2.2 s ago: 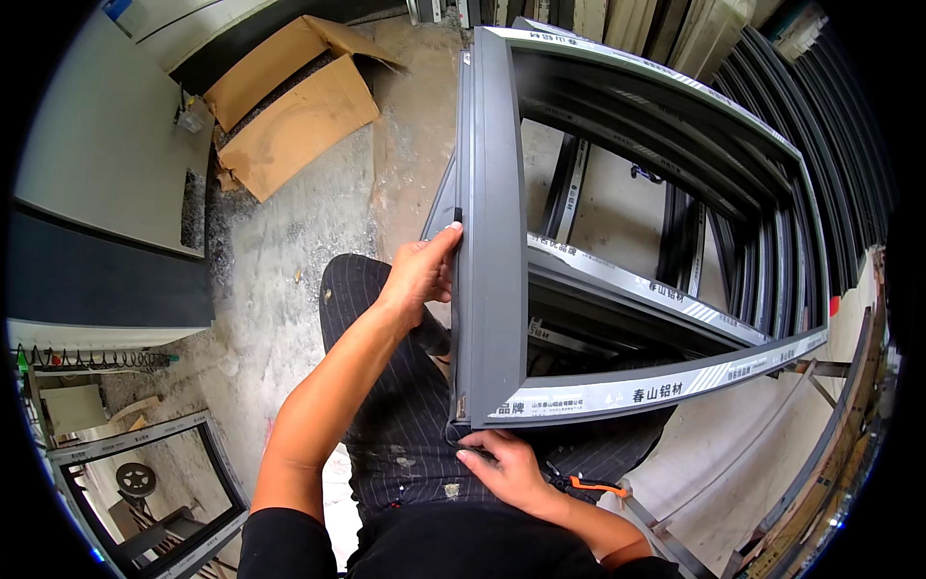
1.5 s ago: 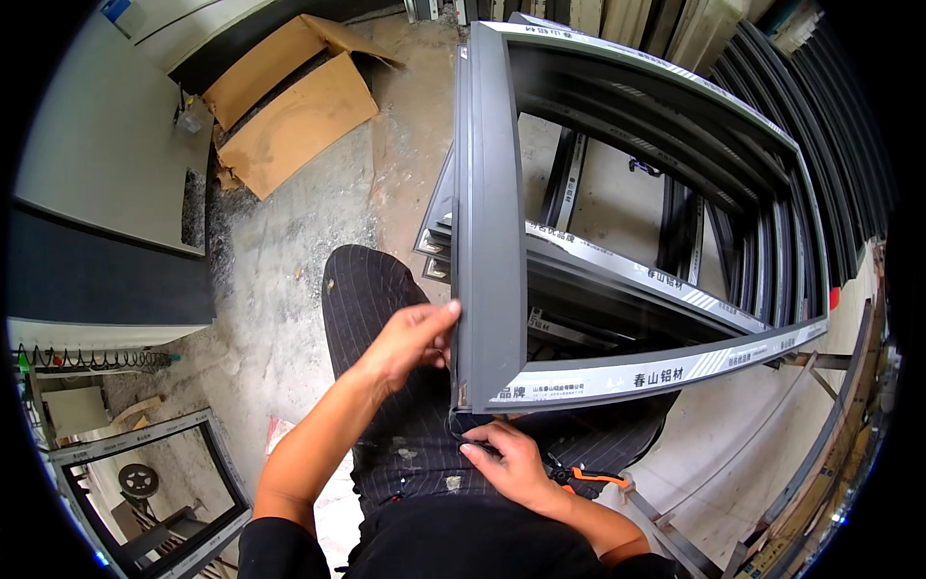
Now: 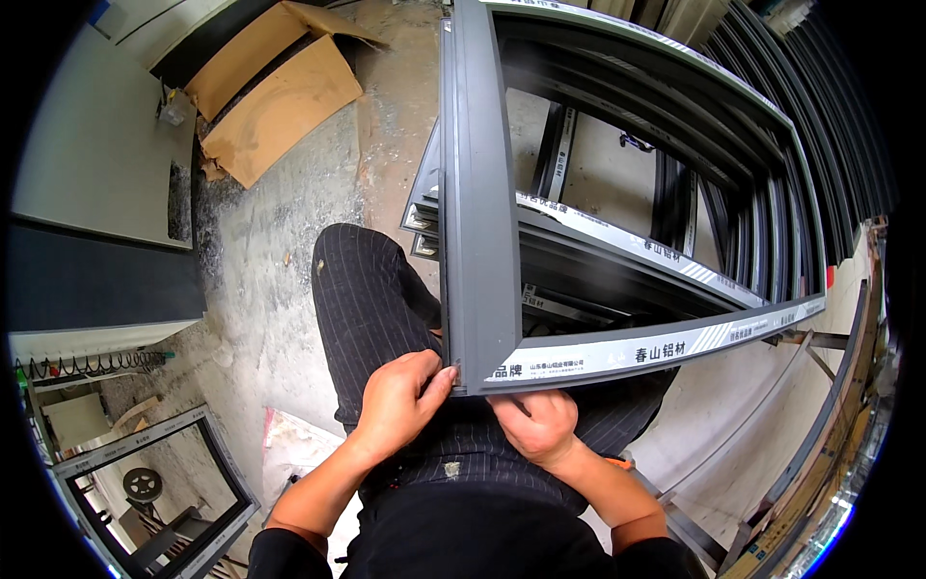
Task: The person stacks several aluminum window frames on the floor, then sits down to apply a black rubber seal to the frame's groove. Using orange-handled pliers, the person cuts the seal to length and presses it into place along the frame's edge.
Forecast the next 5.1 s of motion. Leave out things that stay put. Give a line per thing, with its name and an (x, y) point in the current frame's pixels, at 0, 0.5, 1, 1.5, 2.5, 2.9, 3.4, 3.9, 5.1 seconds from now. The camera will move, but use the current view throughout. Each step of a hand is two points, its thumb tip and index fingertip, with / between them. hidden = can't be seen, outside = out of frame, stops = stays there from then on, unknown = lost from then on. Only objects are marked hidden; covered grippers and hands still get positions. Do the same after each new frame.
gray aluminum window frame: (637, 195) (638, 193) (629, 178) (634, 184) (629, 183) (630, 184) (631, 182) (635, 182) (591, 102)
black rubber seal strip: (460, 392) (456, 385) (456, 370) (457, 368) (456, 368) (459, 370) (461, 369) (462, 367) (492, 208)
left hand: (453, 372)/(431, 385) (447, 361)/(427, 375) (444, 335)/(428, 348) (444, 341)/(429, 350) (442, 353)/(428, 361) (453, 367)/(451, 374) (458, 364)/(465, 375) (466, 364)/(474, 367) (316, 153)/(323, 167)
right hand: (502, 399)/(494, 389) (497, 390)/(492, 380) (498, 383)/(491, 369) (491, 378)/(488, 367) (495, 382)/(486, 362) (495, 383)/(488, 365) (496, 382)/(488, 363) (512, 387)/(502, 367) (631, 219)/(641, 230)

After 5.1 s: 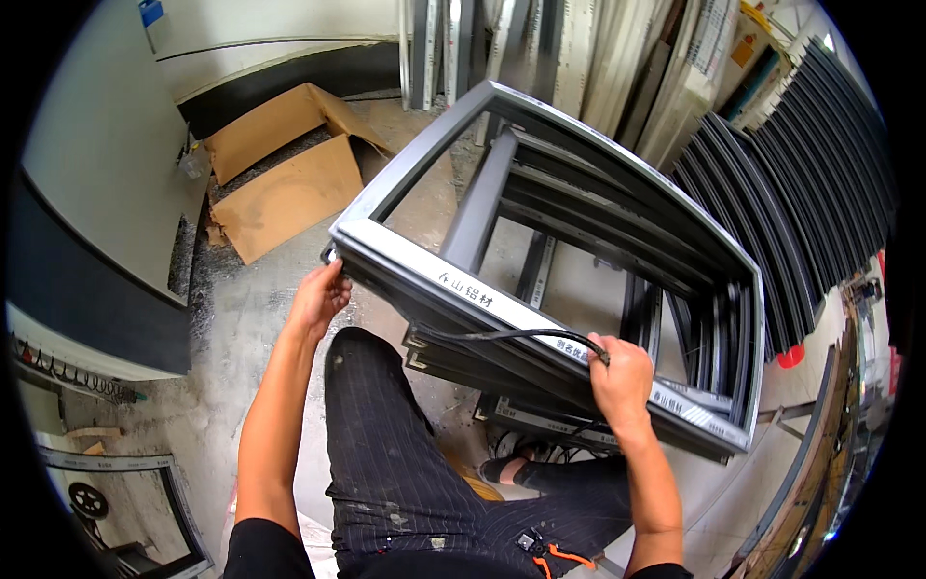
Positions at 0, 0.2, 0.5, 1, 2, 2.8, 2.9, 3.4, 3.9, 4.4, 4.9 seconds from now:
gray aluminum window frame: (572, 253) (565, 254) (558, 255) (564, 261) (580, 258) (561, 263) (562, 263) (561, 265) (559, 267) (562, 267) (567, 270)
black rubber seal strip: (485, 336) (480, 337) (503, 361) (532, 392) (547, 361) (563, 386) (565, 390) (559, 402) (547, 395) stops
left hand: (339, 263)/(343, 276) (345, 257)/(348, 271) (352, 261)/(355, 278) (381, 281)/(382, 294) (386, 221)/(383, 234) (393, 286)/(398, 297) (392, 294)/(398, 305) (372, 224)/(380, 243) (357, 214)/(360, 228) (390, 243)/(391, 256) (412, 267)/(407, 278)
right hand: (595, 347)/(603, 354) (602, 365)/(609, 350) (711, 430)/(718, 411) (733, 423)/(727, 424) (699, 418)/(697, 421) (689, 428)/(686, 445) (688, 433)/(683, 449) (662, 445)/(660, 453) stops

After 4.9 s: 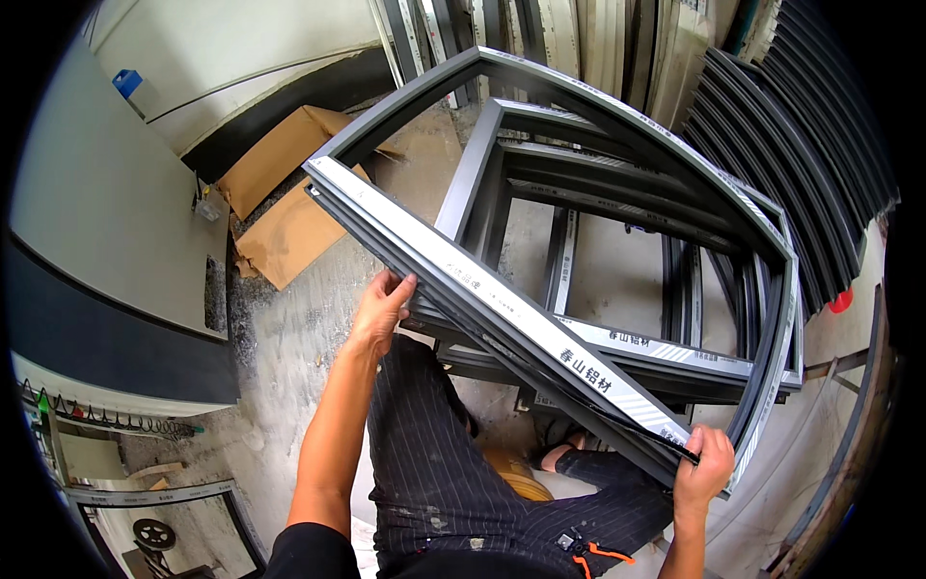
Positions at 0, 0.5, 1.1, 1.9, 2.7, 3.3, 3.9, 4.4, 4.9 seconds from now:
gray aluminum window frame: (572, 249) (578, 252) (588, 260) (603, 277) (614, 282) (623, 286) (635, 290) (623, 286) (626, 266)
black rubber seal strip: (572, 391) (578, 393) (580, 401) (612, 435) (635, 459) (653, 470) (668, 484) (667, 475) (683, 454)
left hand: (412, 272)/(412, 283) (421, 286)/(405, 284) (433, 294)/(449, 323) (487, 336)/(489, 349) (527, 371)/(525, 378) (573, 410)/(570, 419) (623, 445)/(618, 461) (446, 325)/(460, 344) (580, 317)/(571, 285)
right hand: (698, 433)/(698, 433) (695, 431)/(698, 427) (693, 438)/(701, 428) (731, 505)/(750, 491) (731, 524)/(740, 517) (715, 523)/(716, 518) (704, 521)/(708, 515) (729, 516)/(738, 505) (699, 451)/(696, 432)

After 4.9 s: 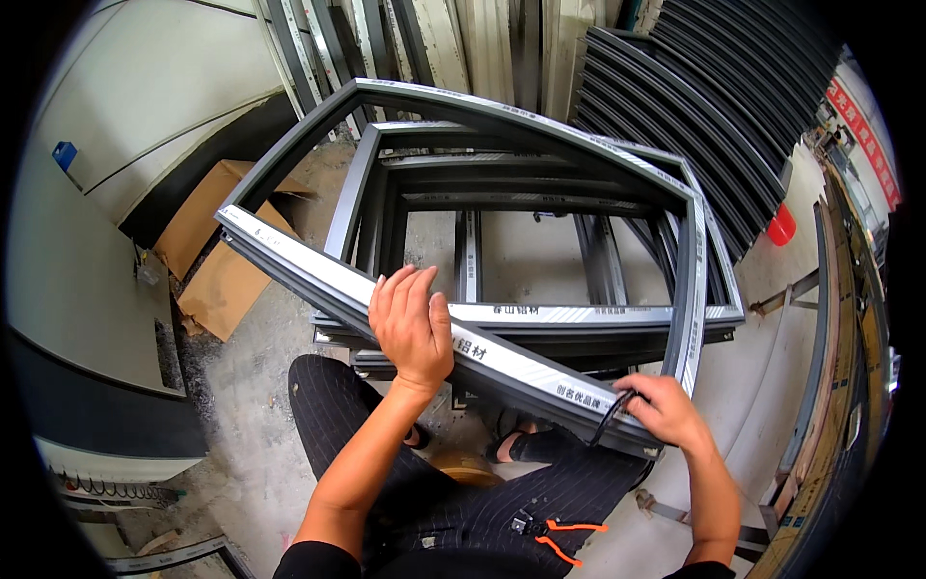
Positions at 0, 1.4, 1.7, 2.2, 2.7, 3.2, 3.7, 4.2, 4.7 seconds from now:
gray aluminum window frame: (485, 243) (462, 194) (484, 213) (453, 237) (437, 252) (420, 240) (444, 237) (462, 238) (467, 230)
black rubber seal strip: (611, 413) (454, 380) (547, 406) (584, 421) (502, 437) (396, 379) (450, 412) (457, 388) (459, 379)
gray aluminum window frame: (528, 224) (519, 218) (533, 218) (521, 224) (525, 221) (515, 216) (508, 222) stops
left hand: (443, 296)/(432, 271) (310, 243)/(323, 240) (319, 294)/(329, 295) (309, 300)/(317, 307) (333, 297)/(342, 300) (330, 299)/(335, 303) (346, 318)/(335, 299) (363, 287)/(354, 271) (364, 263)/(359, 252)
right hand: (627, 405)/(619, 389) (492, 384)/(499, 343) (576, 404)/(577, 385) (607, 408)/(609, 403) (523, 430)/(542, 431) (424, 385)/(447, 387) (505, 409)/(535, 415) (509, 384)/(531, 393) (509, 378)/(530, 388)

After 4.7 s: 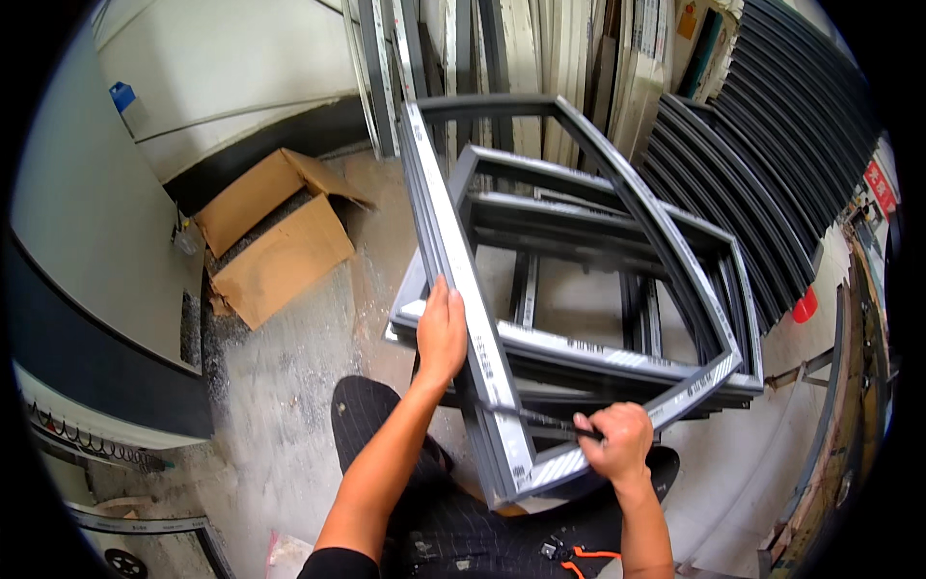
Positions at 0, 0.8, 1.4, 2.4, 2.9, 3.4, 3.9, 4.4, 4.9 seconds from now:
gray aluminum window frame: (564, 282) (567, 289) (565, 298) (565, 309) (566, 312) (564, 309) (568, 308) (563, 311) (557, 320)
black rubber seal strip: (532, 418) (500, 490) (482, 492) (483, 502) (475, 499) (475, 497) (470, 496) (475, 491) (483, 504)
left hand: (454, 293)/(443, 280) (453, 351)/(457, 364) (460, 390)/(463, 405) (471, 435)/(471, 450) (470, 434)/(474, 451) (455, 402)/(468, 420) (469, 423)/(464, 445) (475, 494)/(483, 503) (477, 514)/(475, 512)
right hand: (579, 422)/(597, 433) (515, 541)/(527, 520) (503, 541)/(501, 528) (503, 533)/(493, 549) (480, 534)/(463, 547) (479, 531)/(465, 537) (471, 533)/(460, 537) (516, 540)/(518, 519) (553, 561)/(552, 532)

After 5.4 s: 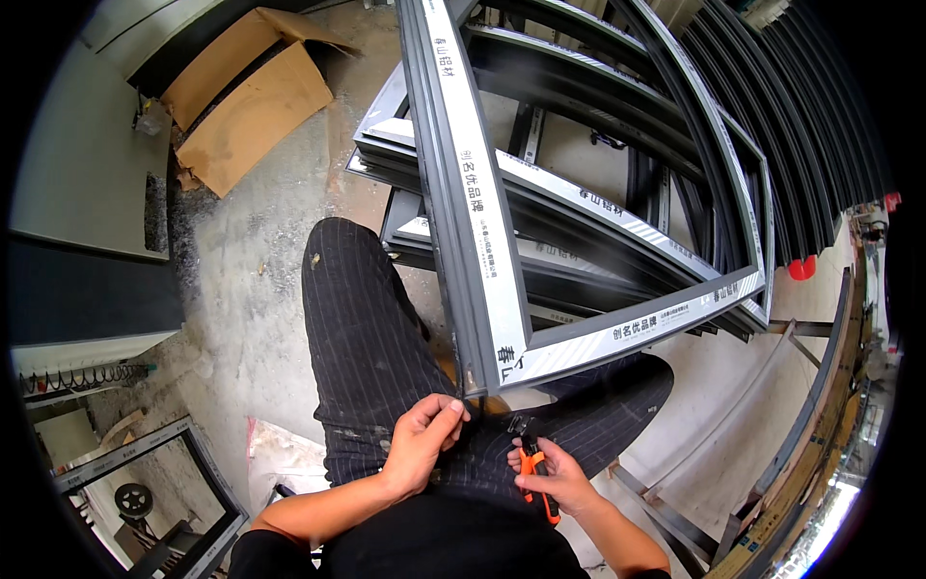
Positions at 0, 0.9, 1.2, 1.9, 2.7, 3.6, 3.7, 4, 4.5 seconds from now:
black rubber seal strip: (462, 398) (463, 403) (460, 403) (461, 401) (460, 401) (461, 419) stops
orange-handled pliers: (534, 469) (507, 426) (507, 425) (510, 424) (547, 482) (569, 478) stops
left hand: (457, 405)/(465, 418) (459, 411)/(456, 415) (458, 412)/(451, 412) (458, 411)/(451, 409) (450, 411)/(456, 420) (457, 356)/(461, 366) (458, 356)/(460, 368) (455, 346)/(458, 363) (466, 378)/(449, 395)
right hand: (520, 476)/(519, 441) (518, 448)/(496, 400) (524, 445)/(495, 398) (526, 444)/(499, 401) (552, 495)/(543, 466) (481, 456)/(464, 460) (481, 456)/(462, 461) (478, 456)/(458, 462) (479, 459)/(472, 451)

